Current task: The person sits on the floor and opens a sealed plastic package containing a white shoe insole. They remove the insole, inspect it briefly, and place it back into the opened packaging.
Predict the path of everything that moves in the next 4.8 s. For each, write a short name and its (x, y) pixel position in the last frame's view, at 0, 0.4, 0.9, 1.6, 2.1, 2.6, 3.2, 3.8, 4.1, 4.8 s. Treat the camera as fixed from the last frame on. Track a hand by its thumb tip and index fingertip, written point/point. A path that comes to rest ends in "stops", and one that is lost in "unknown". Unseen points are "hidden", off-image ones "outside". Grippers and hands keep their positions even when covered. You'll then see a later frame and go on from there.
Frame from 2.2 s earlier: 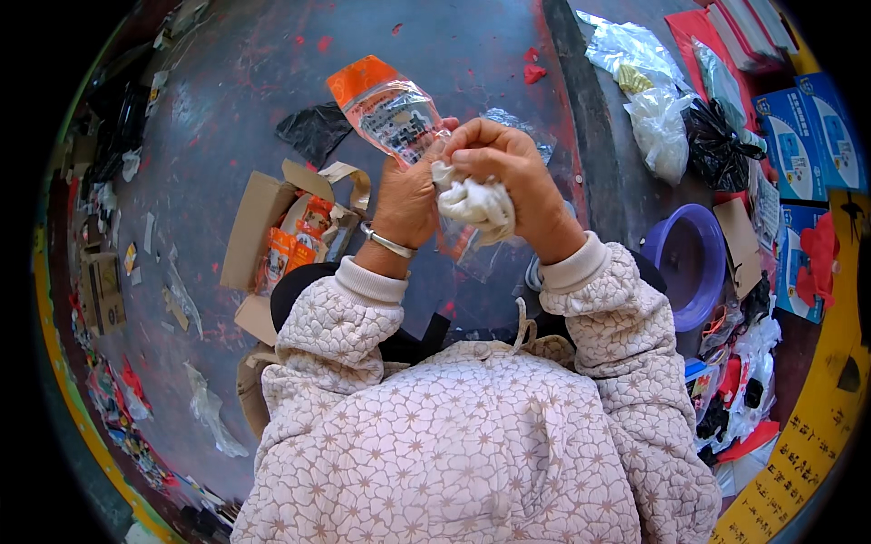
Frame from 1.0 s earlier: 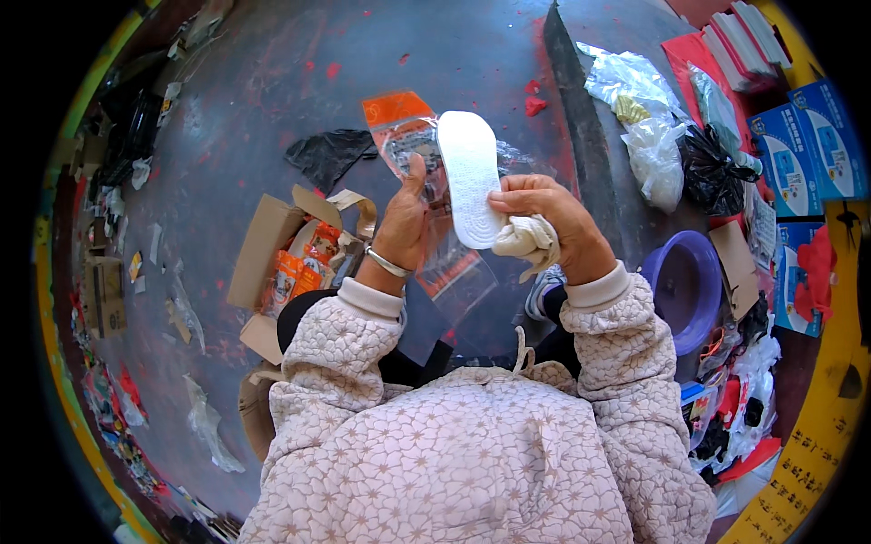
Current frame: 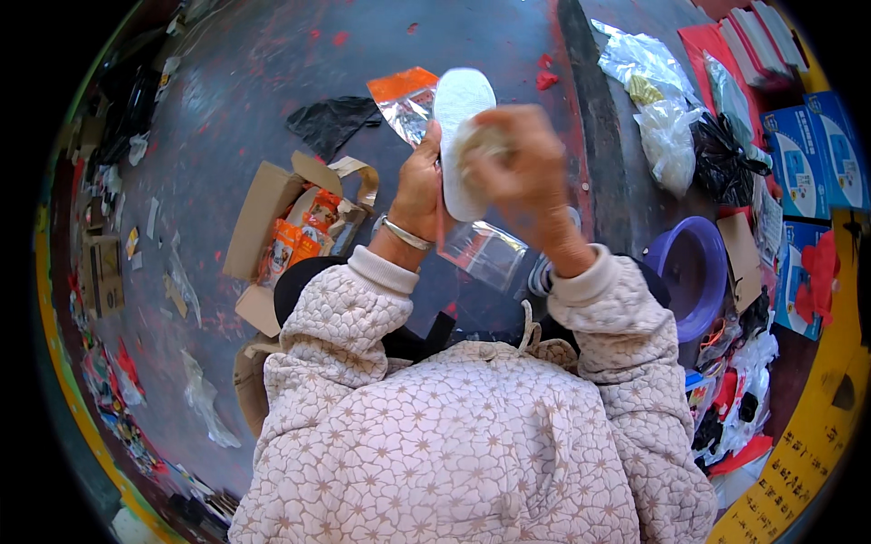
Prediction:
clear plastic package with orange trim: (415, 116) (402, 116) (405, 118) (403, 118) (422, 124) (445, 130) (456, 142) (396, 111) (400, 95) (391, 93)
white shoe insole: (460, 129) (450, 142) (456, 145) (455, 146) (470, 127) (494, 165) (494, 174) (456, 133) (465, 119) (459, 105)
crumpled off-white cloth: (483, 150) (563, 141) (586, 120) (551, 186) (465, 162) (575, 105) (580, 92) (623, 177) (589, 221) (520, 216)
left hand: (428, 123)/(478, 120) (416, 120)/(466, 113) (418, 122)/(473, 115) (417, 122)/(474, 119) (437, 136)/(491, 137) (471, 142)/(498, 138) (492, 180)/(499, 151) (434, 126)/(453, 118) (442, 119)/(458, 106) (427, 111)/(445, 97)
right hand: (481, 151)/(487, 120) (581, 126)/(577, 99) (620, 114)/(601, 89) (578, 171)/(547, 134) (474, 168)/(476, 148) (591, 106)/(603, 90) (586, 83)/(592, 67) (625, 149)/(607, 133) (581, 177)/(573, 170) (475, 161)/(471, 156)

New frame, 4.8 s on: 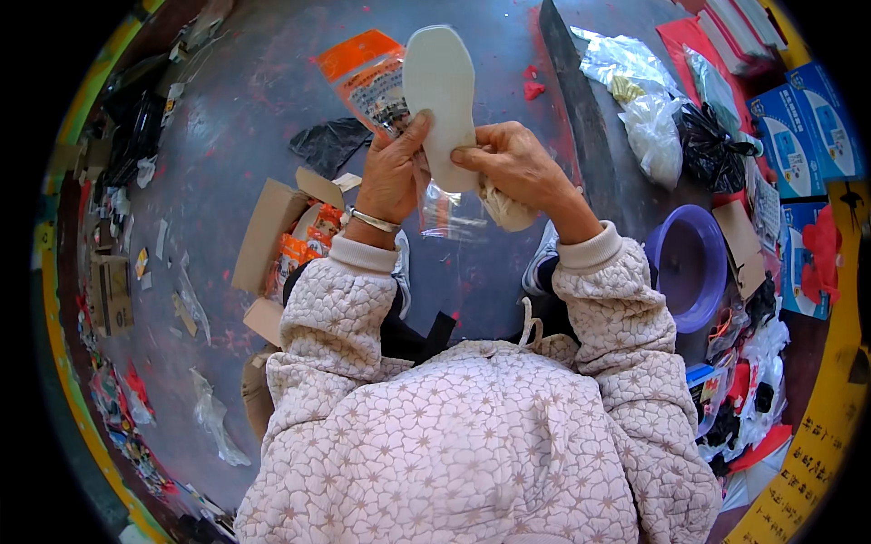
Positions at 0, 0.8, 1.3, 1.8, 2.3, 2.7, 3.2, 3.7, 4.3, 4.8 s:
clear plastic package with orange trim: (381, 102) (387, 85) (389, 87) (373, 95) (370, 133) (367, 126) (398, 139) (345, 103) (375, 119) (388, 117)
white shoe insole: (442, 109) (432, 134) (450, 159) (445, 157) (469, 139) (406, 189) (466, 129) (516, 103) (496, 95) (510, 92)
crumpled off-white cloth: (506, 207) (534, 211) (544, 212) (528, 227) (549, 224) (549, 226) (550, 230) (542, 204) (521, 194) (537, 189)
left hand: (413, 116)/(430, 103) (427, 133)/(426, 107) (433, 150)/(430, 108) (410, 133)/(414, 115) (358, 125)/(386, 115) (362, 124)/(397, 113) (383, 125)/(410, 118) (341, 90)/(361, 71) (349, 105)/(367, 94) (371, 116)/(394, 101)
right hand: (459, 157)/(458, 156) (479, 181)/(480, 157) (489, 157)/(492, 175) (471, 199)/(466, 199) (506, 172)/(497, 164) (502, 192)/(482, 162) (501, 177)/(474, 160) (521, 137)/(504, 123) (494, 135)/(485, 124) (517, 126)/(505, 115)

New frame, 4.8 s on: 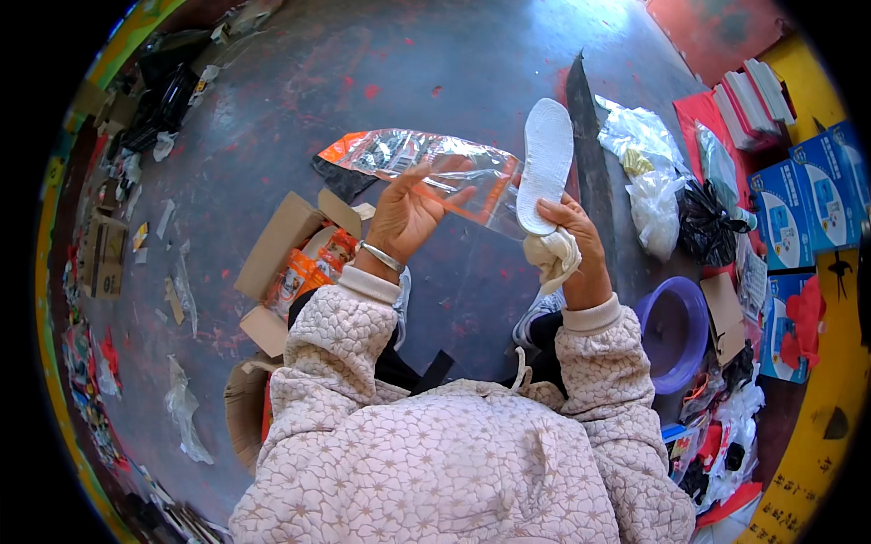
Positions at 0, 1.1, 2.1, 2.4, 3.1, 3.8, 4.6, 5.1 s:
clear plastic package with orange trim: (433, 166) (422, 157) (438, 176) (447, 170) (455, 202) (482, 197) (495, 193) (467, 185)
white shoe insole: (544, 166) (538, 172) (557, 182) (589, 229) (479, 282) (570, 214) (587, 211) (485, 289)
crumpled off-white cloth: (553, 256) (553, 258) (569, 271) (599, 329) (527, 348) (557, 306) (569, 298) (534, 327)
left hand: (418, 162)/(438, 150) (437, 186)/(439, 151) (453, 180)/(451, 187) (453, 175)/(453, 186) (468, 185)/(465, 199) (471, 178)/(472, 212) (483, 197)/(483, 210) (458, 187)/(497, 199)
right hand: (546, 198)/(535, 184) (542, 203)/(529, 194) (563, 216)/(544, 197) (595, 270)/(577, 251) (520, 307)/(510, 286) (557, 252)/(551, 228) (575, 245)/(568, 226) (534, 289)/(519, 268)

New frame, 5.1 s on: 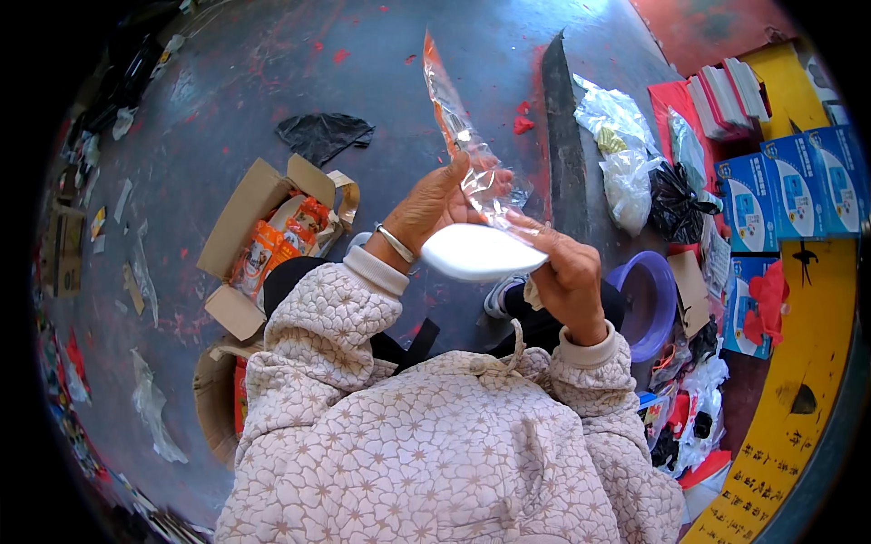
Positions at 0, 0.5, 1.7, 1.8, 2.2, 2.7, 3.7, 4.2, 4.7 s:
clear plastic package with orange trim: (467, 147) (457, 146) (445, 146) (467, 146) (451, 131) (448, 149) (466, 157) (441, 143) (425, 143)
white shoe insole: (483, 253) (445, 275) (546, 199) (558, 197) (466, 238) (549, 201) (553, 201) (588, 201) (548, 263)
crumpled off-white cloth: (535, 291) hidden (539, 290) (542, 289) (539, 294) (534, 301) (557, 301) (576, 302) (576, 359)
left hand: (460, 148)/(492, 163) (476, 175)/(482, 167) (460, 151)/(477, 161) (435, 136)/(467, 147) (468, 162)/(469, 143) (465, 159)/(462, 177) (492, 200)/(490, 172) (460, 165)/(455, 165) (459, 158)/(449, 171)
right hand: (532, 253)/(520, 232) (511, 259)/(503, 246) (532, 238)/(522, 223) (538, 239)/(532, 222) (522, 258)/(514, 236) (531, 249)/(525, 228) (553, 248)/(535, 223) (584, 243)/(571, 223) (556, 313)/(538, 292)

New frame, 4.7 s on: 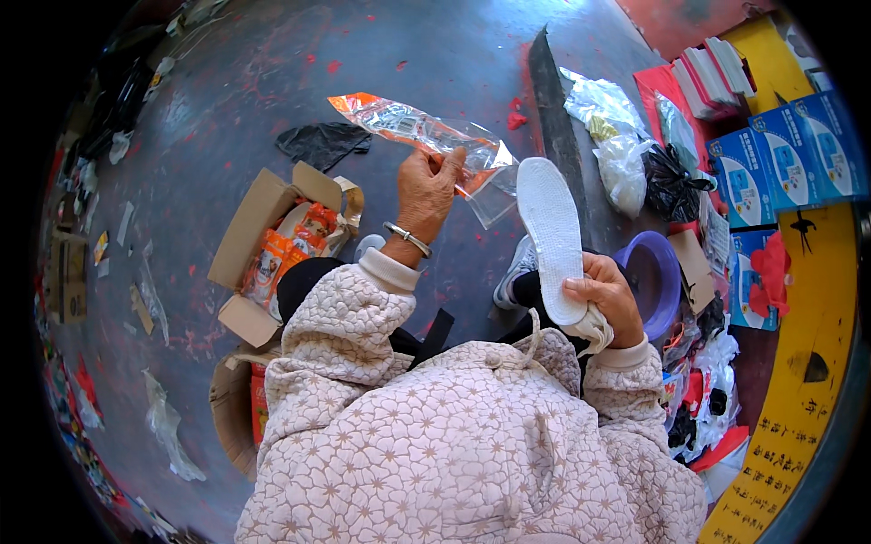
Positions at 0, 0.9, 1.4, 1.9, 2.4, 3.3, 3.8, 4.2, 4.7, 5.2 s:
clear plastic package with orange trim: (429, 139) (437, 125) (446, 132) (467, 123) (493, 128) (488, 118) (467, 135) (474, 152) (434, 143) (465, 158)
white shoe insole: (555, 239) (553, 261) (533, 260) (532, 249) (526, 226) (506, 142) (472, 134) (481, 153) (444, 142) (464, 152)
crumpled off-white cloth: (591, 328) (611, 333) (595, 330) (590, 321) (572, 302) (546, 268) (554, 267) (542, 236) (514, 214) (545, 231)
left hand: (462, 150)/(453, 163) (465, 153)/(454, 156) (475, 161)/(462, 169) (497, 185)/(487, 166) (505, 231)/(510, 169) (511, 220)/(512, 155) (482, 186)/(485, 155) (500, 193)/(500, 166) (492, 185)/(497, 161) (485, 186)/(489, 159)
right hand: (568, 286)/(548, 269) (576, 301)/(556, 289) (561, 300)/(542, 293) (557, 288)/(537, 281) (544, 266)/(528, 261) (530, 216)/(525, 227) (553, 213)/(545, 208) (529, 188)/(523, 185) (498, 166)/(503, 179) (520, 188)/(526, 194)

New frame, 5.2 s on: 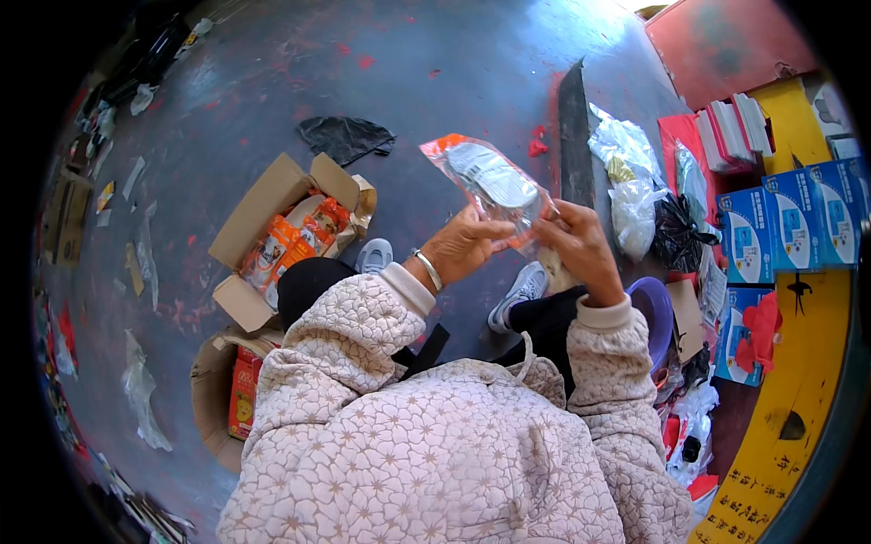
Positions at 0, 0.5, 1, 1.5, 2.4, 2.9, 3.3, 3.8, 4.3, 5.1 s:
clear plastic package with orange trim: (490, 184) (488, 182) (507, 166) (532, 178) (577, 215) (485, 241) (499, 237) (501, 248) (498, 261) (498, 247)
white shoe insole: (490, 177) (492, 181) (510, 164) (533, 178) (563, 220) (478, 252) (496, 246) (497, 256) (497, 258) (498, 243)
crumpled off-white cloth: (555, 267) (607, 258) (629, 254) (545, 245) (612, 260) (547, 237) (553, 226) (547, 239) stops
left hand: (506, 215)/(513, 188) (477, 174)/(481, 166) (460, 159)/(460, 146) (471, 166)/(480, 155) (500, 232)/(498, 188) (498, 172)/(505, 186) (497, 164)/(506, 167) (494, 167)/(505, 174) (497, 169)/(503, 162) (512, 188)/(517, 188)
right hand: (538, 222)/(543, 228) (585, 228)/(585, 226) (647, 207)/(622, 195) (567, 200)/(560, 200) (617, 199)/(604, 211) (536, 183)/(525, 185) (550, 175)/(542, 164) (540, 189)/(531, 168) (549, 203)/(538, 191) (557, 209)/(544, 197)

